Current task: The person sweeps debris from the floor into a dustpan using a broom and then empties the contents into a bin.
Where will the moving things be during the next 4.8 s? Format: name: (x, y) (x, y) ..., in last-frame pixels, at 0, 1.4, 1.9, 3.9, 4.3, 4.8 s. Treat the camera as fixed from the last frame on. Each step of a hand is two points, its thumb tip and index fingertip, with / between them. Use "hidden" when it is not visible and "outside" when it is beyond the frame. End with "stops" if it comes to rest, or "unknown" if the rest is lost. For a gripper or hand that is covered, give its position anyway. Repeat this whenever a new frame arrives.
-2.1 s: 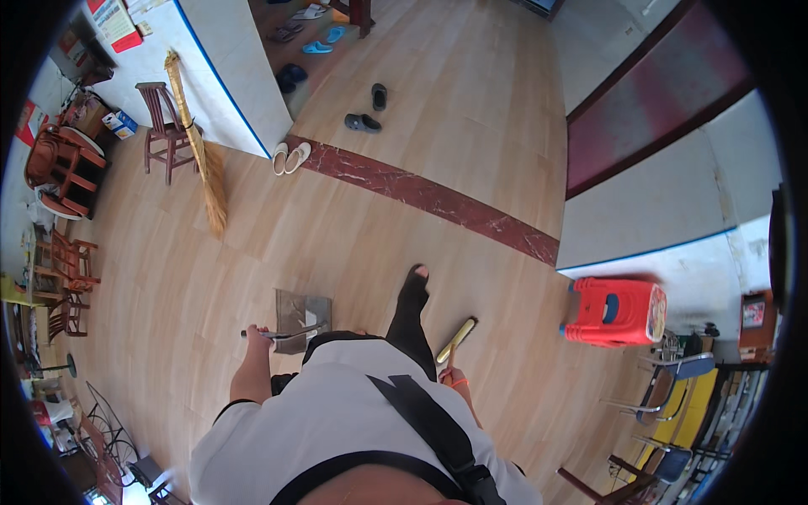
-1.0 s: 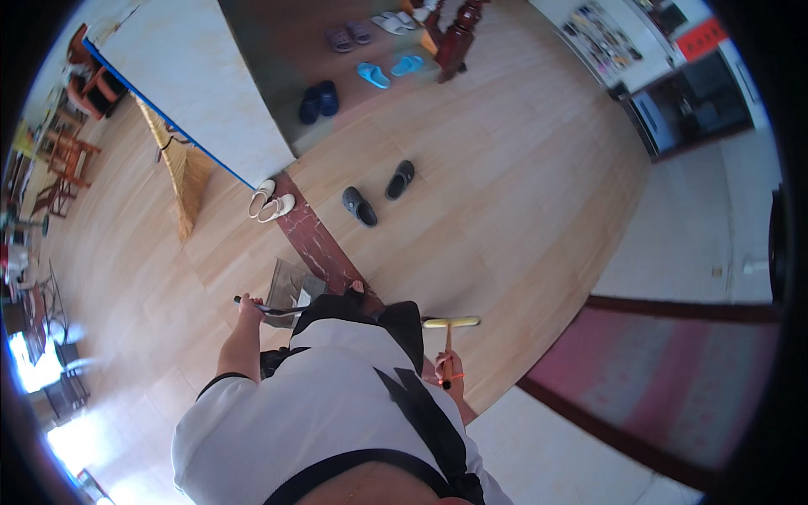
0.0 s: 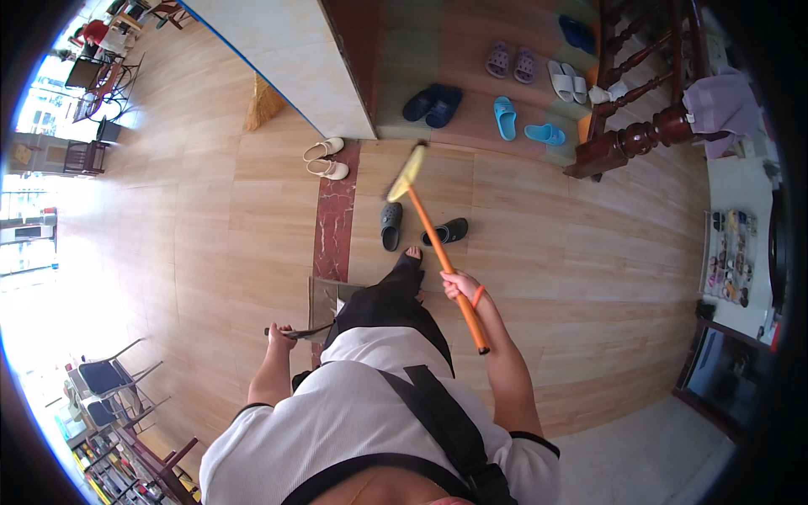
broom with orange handle and yellow head: (432, 237) (531, 236) (511, 242) (596, 272) (594, 297) (617, 274)
long-handled metal dustpan: (327, 311) (382, 260) (384, 275) (409, 257) (493, 199) (566, 198)
left hand: (272, 324)/(279, 329) (269, 309)/(284, 314) (275, 327)/(292, 331) (301, 248)/(321, 258) (413, 168)/(419, 188) (529, 145)/(525, 159)
right hand: (444, 275)/(449, 278) (531, 275)/(534, 273) (510, 274)/(514, 278) (583, 294)/(582, 295) (585, 318)/(583, 322) (606, 297)/(604, 297)

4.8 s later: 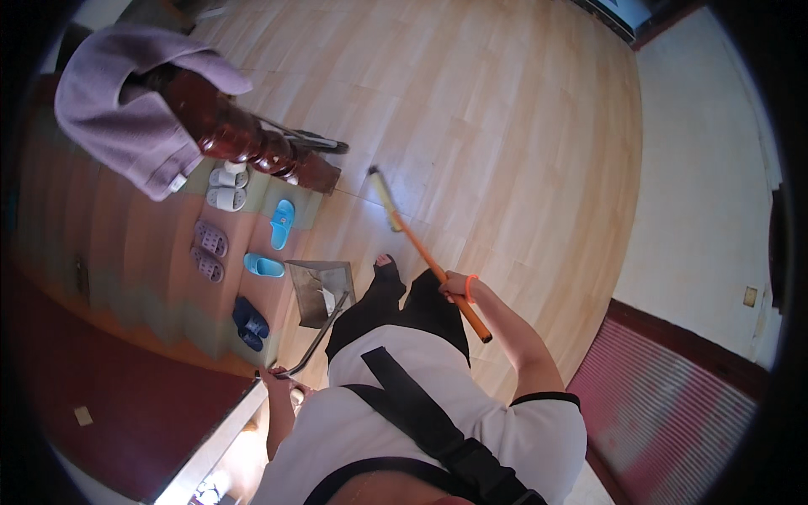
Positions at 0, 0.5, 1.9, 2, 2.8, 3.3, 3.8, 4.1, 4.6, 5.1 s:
broom with orange handle and yellow head: (423, 252) (458, 196) (427, 63) (454, 59) (487, 30) (527, 52) (512, 83) (540, 121) (493, 125) (514, 102)
long-handled metal dustpan: (322, 294) (353, 266) (381, 149) (386, 135) (411, 68) (409, 29) (440, 6) (479, 23) (493, 38) (486, 32)
left hand: (261, 365)/(272, 375) (280, 334)/(292, 343) (343, 222)/(360, 222) (343, 200)/(359, 200) (346, 80)/(356, 77) (349, 17)/(352, 17) outside outside (478, 28)/(477, 26) (466, 22)/(464, 20)
right hand: (440, 291)/(441, 286) (482, 208)/(485, 209) (443, 70)/(447, 73) (474, 65)/(477, 68) (499, 42)/(500, 44) (532, 66)/(529, 65) (502, 96)/(498, 91) (527, 127)/(527, 135) (463, 121)/(468, 126) (494, 103)/(499, 114)

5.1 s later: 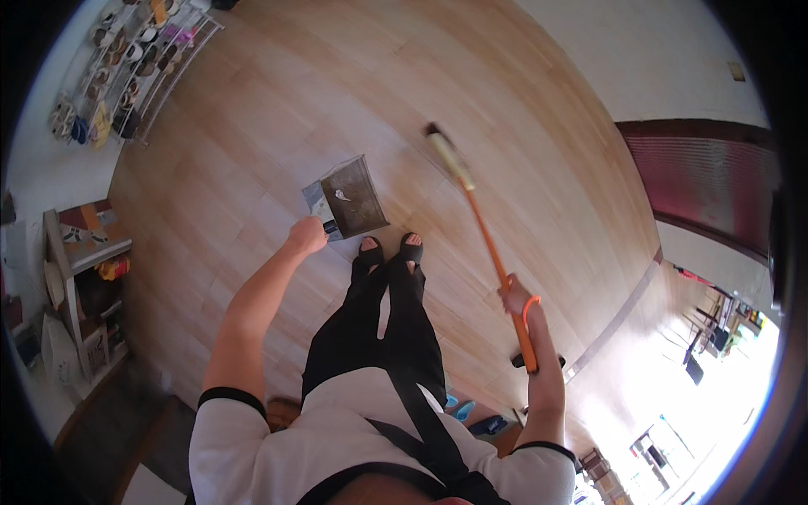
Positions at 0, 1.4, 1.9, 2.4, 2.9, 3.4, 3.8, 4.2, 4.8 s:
broom with orange handle and yellow head: (487, 240) (481, 220) (437, 58) outside outside outside outside outside outside
long-handled metal dustpan: (343, 201) (279, 218) (251, 120) (259, 3) outside outside outside outside outside
left hand: (324, 234)/(315, 231) (244, 255)/(248, 268) (222, 161)/(226, 171) (219, 36)/(222, 42) outside outside outside outside outside
right hand: (497, 291)/(504, 282) (476, 204)/(479, 206) (449, 48)/(451, 45) outside outside outside outside outside outside

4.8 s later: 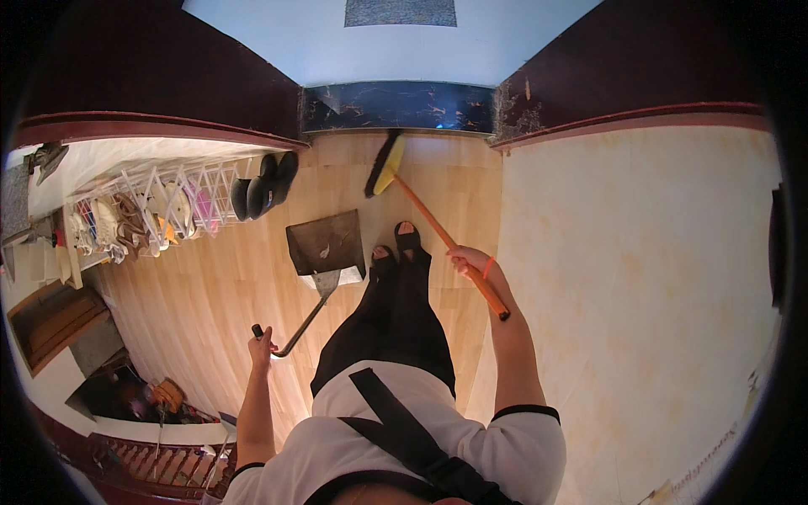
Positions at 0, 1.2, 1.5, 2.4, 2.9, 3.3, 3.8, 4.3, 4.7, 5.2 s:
broom with orange handle and yellow head: (436, 227) (518, 244) (483, 225) (415, 263) (407, 265) (415, 251) (498, 127) (528, 59) outside outside
long-handled metal dustpan: (326, 254) (332, 244) (334, 241) (326, 214) (317, 245) (317, 247) (371, 98) outside outside outside
left hand: (270, 328)/(270, 340) (287, 312)/(282, 323) (284, 279)/(278, 288) (305, 238)/(300, 239) (298, 273)/(295, 276) (296, 269)/(288, 275) (265, 132)/(259, 149) outside/(291, 4) outside outside
right hand: (451, 252)/(456, 255) (521, 276)/(526, 280) (490, 262)/(494, 266) (461, 307)/(463, 296) (428, 300)/(430, 288) (458, 308)/(464, 300) (494, 175)/(497, 180) (540, 90)/(542, 93) outside outside

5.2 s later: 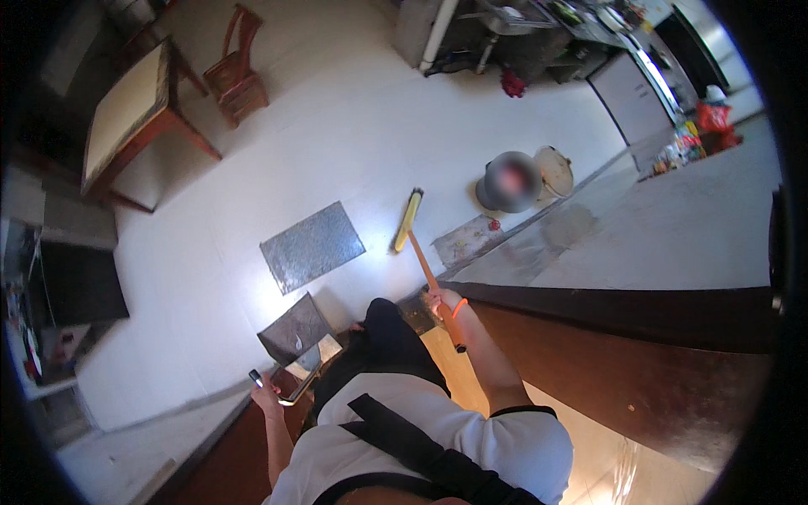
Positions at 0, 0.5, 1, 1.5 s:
broom with orange handle and yellow head: (424, 265) (403, 236) (438, 205) (415, 153)
long-handled metal dustpan: (299, 338) (296, 264) (296, 217) (274, 211)
left hand: (266, 374)/(269, 383) (249, 323)/(251, 332) (244, 273)/(244, 280) (254, 260)/(253, 266)
right hand: (429, 292)/(433, 293) (401, 245)/(405, 246) (436, 227)/(440, 227) (428, 165)/(430, 166)

